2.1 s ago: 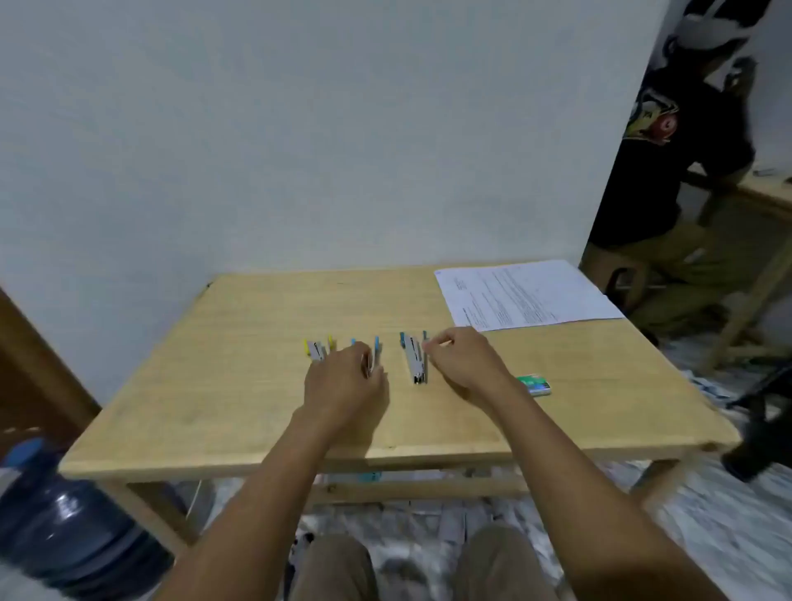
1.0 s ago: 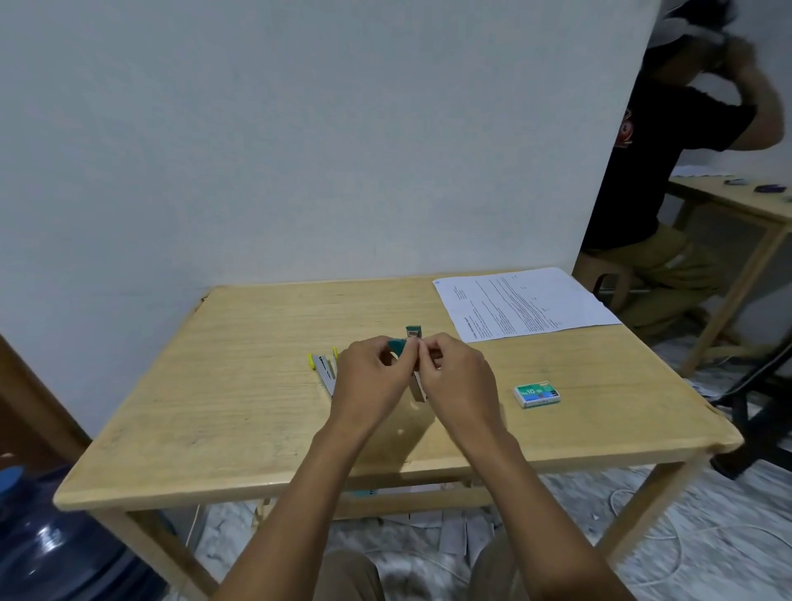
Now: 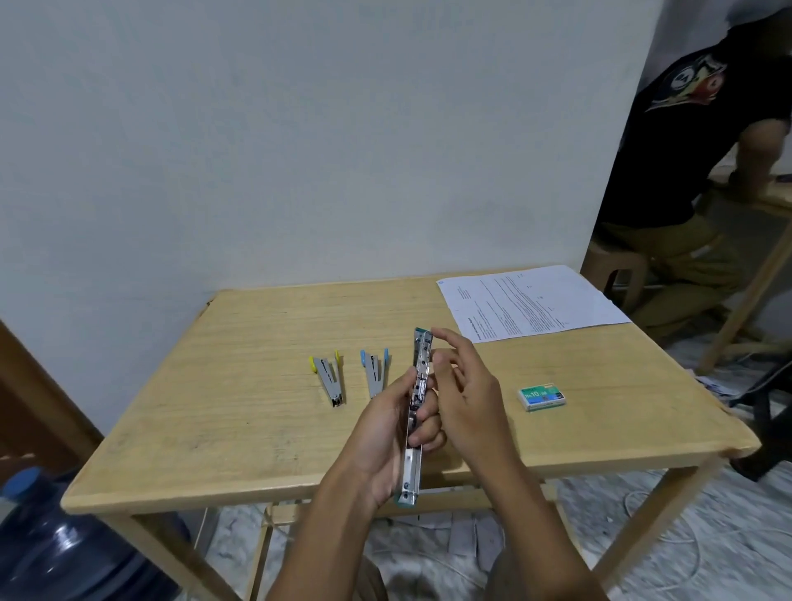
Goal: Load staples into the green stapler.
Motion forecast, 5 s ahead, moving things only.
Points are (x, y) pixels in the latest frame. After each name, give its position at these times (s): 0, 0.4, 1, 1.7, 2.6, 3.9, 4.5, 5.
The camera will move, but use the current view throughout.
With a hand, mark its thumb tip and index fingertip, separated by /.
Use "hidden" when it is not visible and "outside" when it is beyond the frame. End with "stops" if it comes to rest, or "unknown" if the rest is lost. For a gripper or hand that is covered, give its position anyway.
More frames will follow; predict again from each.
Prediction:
green stapler: (416, 411) (410, 414) (395, 408) (401, 417) (394, 412) (428, 381) (402, 407) (402, 407)
left hand: (423, 366)/(436, 393) (417, 362)/(435, 383) (395, 360)/(412, 375) (407, 366)/(436, 382) (410, 380)/(406, 413) (429, 374)/(417, 389) (535, 404)/(517, 386) (517, 411)/(503, 404)
right hand: (438, 351)/(425, 330) (423, 357)/(417, 355) (411, 398)/(410, 395) (414, 374)/(393, 371) (476, 367)/(459, 362) (550, 383)/(552, 375) (547, 384)/(557, 398) (535, 402)/(539, 384)

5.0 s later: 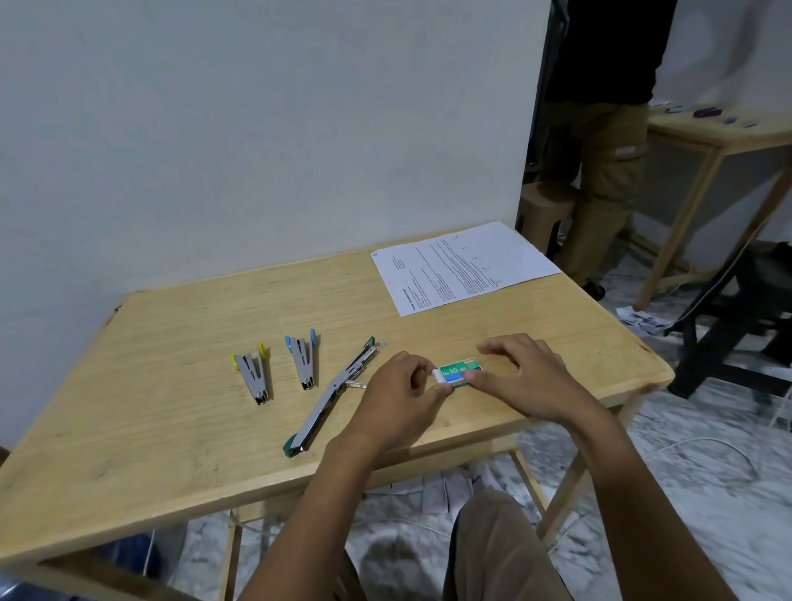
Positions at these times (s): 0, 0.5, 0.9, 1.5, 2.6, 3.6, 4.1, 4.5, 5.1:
green stapler: (333, 394) (333, 394) (333, 394) (333, 394) (333, 394) (354, 360) (321, 385) (326, 395) (325, 402)
small strip of staples: hidden hidden hidden hidden hidden (429, 341) (365, 335) (344, 342) (338, 348)
left hand: (450, 380)/(437, 375) (442, 382)/(432, 383) (445, 382)/(431, 380) (443, 380)/(432, 372) (448, 378)/(435, 354) (353, 366)/(336, 377) (335, 335)/(358, 349) (337, 352)/(364, 347) (334, 357)/(361, 345)
right hand: (467, 368)/(473, 348) (482, 376)/(481, 356) (465, 363)/(462, 354) (448, 346)/(450, 352) (467, 349)/(461, 339) (427, 342)/(425, 339) (367, 335)/(366, 329) (346, 344)/(340, 339) (337, 349)/(336, 342)

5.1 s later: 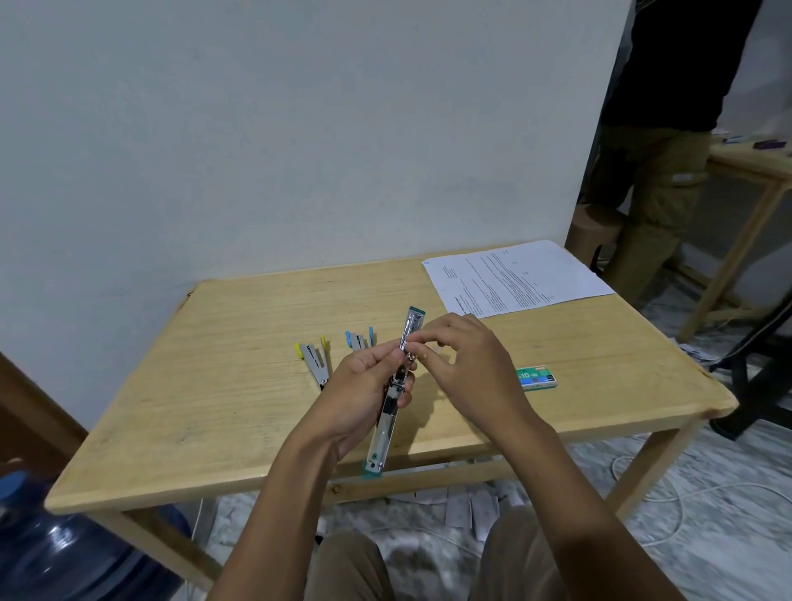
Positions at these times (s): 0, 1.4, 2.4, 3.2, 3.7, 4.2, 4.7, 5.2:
green stapler: (394, 392) (395, 414) (399, 419) (402, 421) (374, 373) (403, 351) (423, 356) (420, 361)
left hand: (403, 352)/(428, 343) (404, 373)/(426, 379) (407, 375)/(433, 376) (409, 377)/(434, 378) (366, 331)/(360, 325) (391, 347)/(410, 343) (428, 372)/(431, 352) (428, 375)/(431, 357)
right hand: (407, 344)/(405, 338) (428, 356)/(417, 338) (414, 373)/(414, 365) (422, 363)/(418, 359) (377, 461)/(381, 379) (411, 355)/(406, 325) (440, 337)/(415, 335) (437, 334)/(414, 338)

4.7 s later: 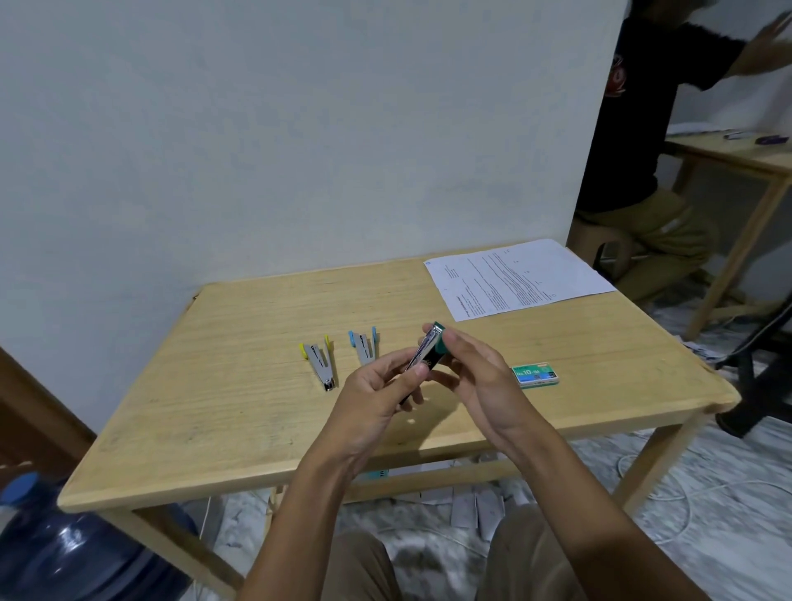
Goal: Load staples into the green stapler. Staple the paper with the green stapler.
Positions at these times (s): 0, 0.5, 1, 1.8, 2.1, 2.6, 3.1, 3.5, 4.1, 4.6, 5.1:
green stapler: (424, 353) (422, 358) (495, 352) (572, 313) (575, 320) (573, 321) (571, 323) (591, 309) (541, 320) (548, 301) (552, 267)
printed white paper: (515, 279) (515, 279) (515, 279) (515, 279) (515, 279) (516, 282) (502, 276) (481, 269) (419, 255) (437, 260) (427, 291)
left hand: (430, 368)/(433, 349) (430, 371)/(434, 355) (422, 334)/(424, 336) (475, 298)/(439, 305) (474, 297)/(438, 301) (467, 302)/(436, 301) (469, 306)/(448, 304) (443, 281)/(442, 279) (382, 243)/(397, 237) (371, 268)/(377, 266) (358, 293)/(354, 299)
right hand: (441, 334)/(417, 332) (438, 332)/(416, 336) (491, 298)/(464, 325) (565, 264)/(546, 286) (573, 272)/(554, 290) (569, 272)/(551, 291) (567, 276)/(548, 293) (563, 269)/(560, 299) (510, 269)/(506, 305) (515, 275)/(517, 275) (514, 271)/(531, 240)

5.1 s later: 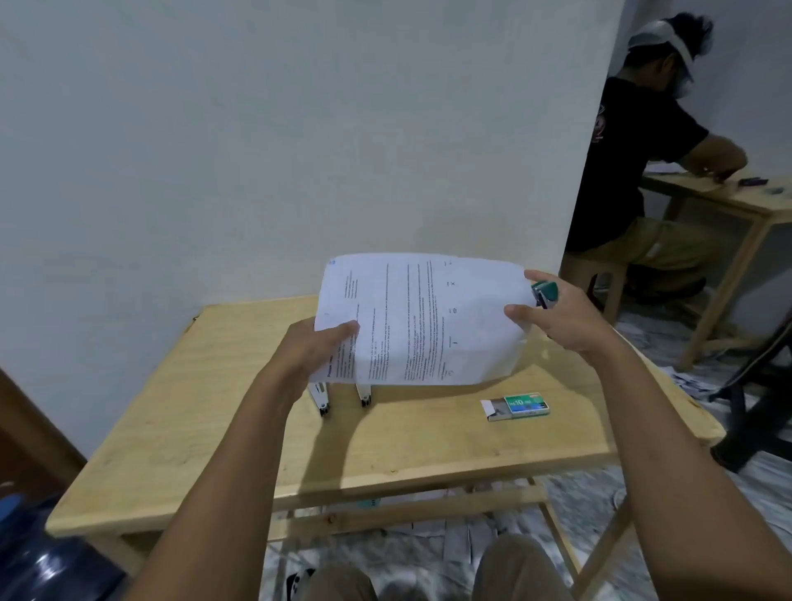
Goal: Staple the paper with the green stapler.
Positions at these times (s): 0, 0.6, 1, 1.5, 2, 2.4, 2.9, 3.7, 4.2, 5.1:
green stapler: (543, 301) (531, 322) (496, 330) (500, 329) (528, 296) (531, 300) (548, 310) (543, 293) (532, 307) (433, 317)
printed white paper: (423, 320) (424, 286) (417, 292) (410, 319) (413, 322) (425, 337) (424, 338) (429, 350) (403, 345) (385, 323)
left hand: (356, 321)/(352, 327) (358, 309)/(373, 317) (365, 310)/(369, 303) (385, 304)/(375, 312) (360, 300)/(329, 309) (345, 291)/(349, 310) (320, 287)/(345, 310) (339, 287)/(343, 277) (333, 278)/(335, 266) (336, 252)/(373, 269)
right hand: (507, 304)/(523, 274) (500, 289)/(493, 299) (463, 297)/(457, 309) (468, 304)/(475, 320) (495, 287)/(502, 293) (499, 292)/(506, 293) (509, 303)/(504, 283) (508, 281)/(511, 288) (498, 289)/(510, 284) (414, 307)/(422, 310)

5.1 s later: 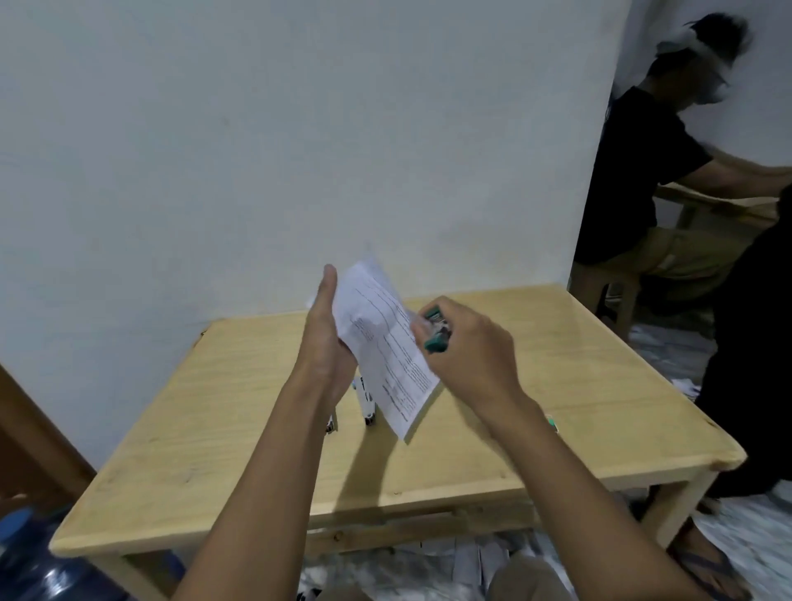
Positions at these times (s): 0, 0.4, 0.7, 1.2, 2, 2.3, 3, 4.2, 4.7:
green stapler: (437, 335) (444, 339) (476, 382) (481, 374) (435, 409) (439, 410) (478, 380) (554, 340) (549, 339)
printed white paper: (385, 344) (370, 337) (369, 311) (375, 292) (367, 286) (362, 292) (370, 303) (493, 318) (489, 319)
left hand: (338, 270)/(376, 285) (337, 316)/(347, 301) (318, 299)/(324, 280) (382, 338)/(387, 335) (391, 341)/(392, 355) (391, 343)/(395, 356) (401, 350)/(402, 361) (446, 335)/(447, 330) (440, 315)/(423, 305)
right hand: (418, 324)/(425, 327) (402, 328)/(413, 324) (429, 343)/(432, 351) (447, 333)/(451, 347) (416, 361)/(406, 371) (417, 363)/(405, 363) (442, 347)/(443, 359) (534, 325)/(541, 328) (532, 324)/(530, 327)

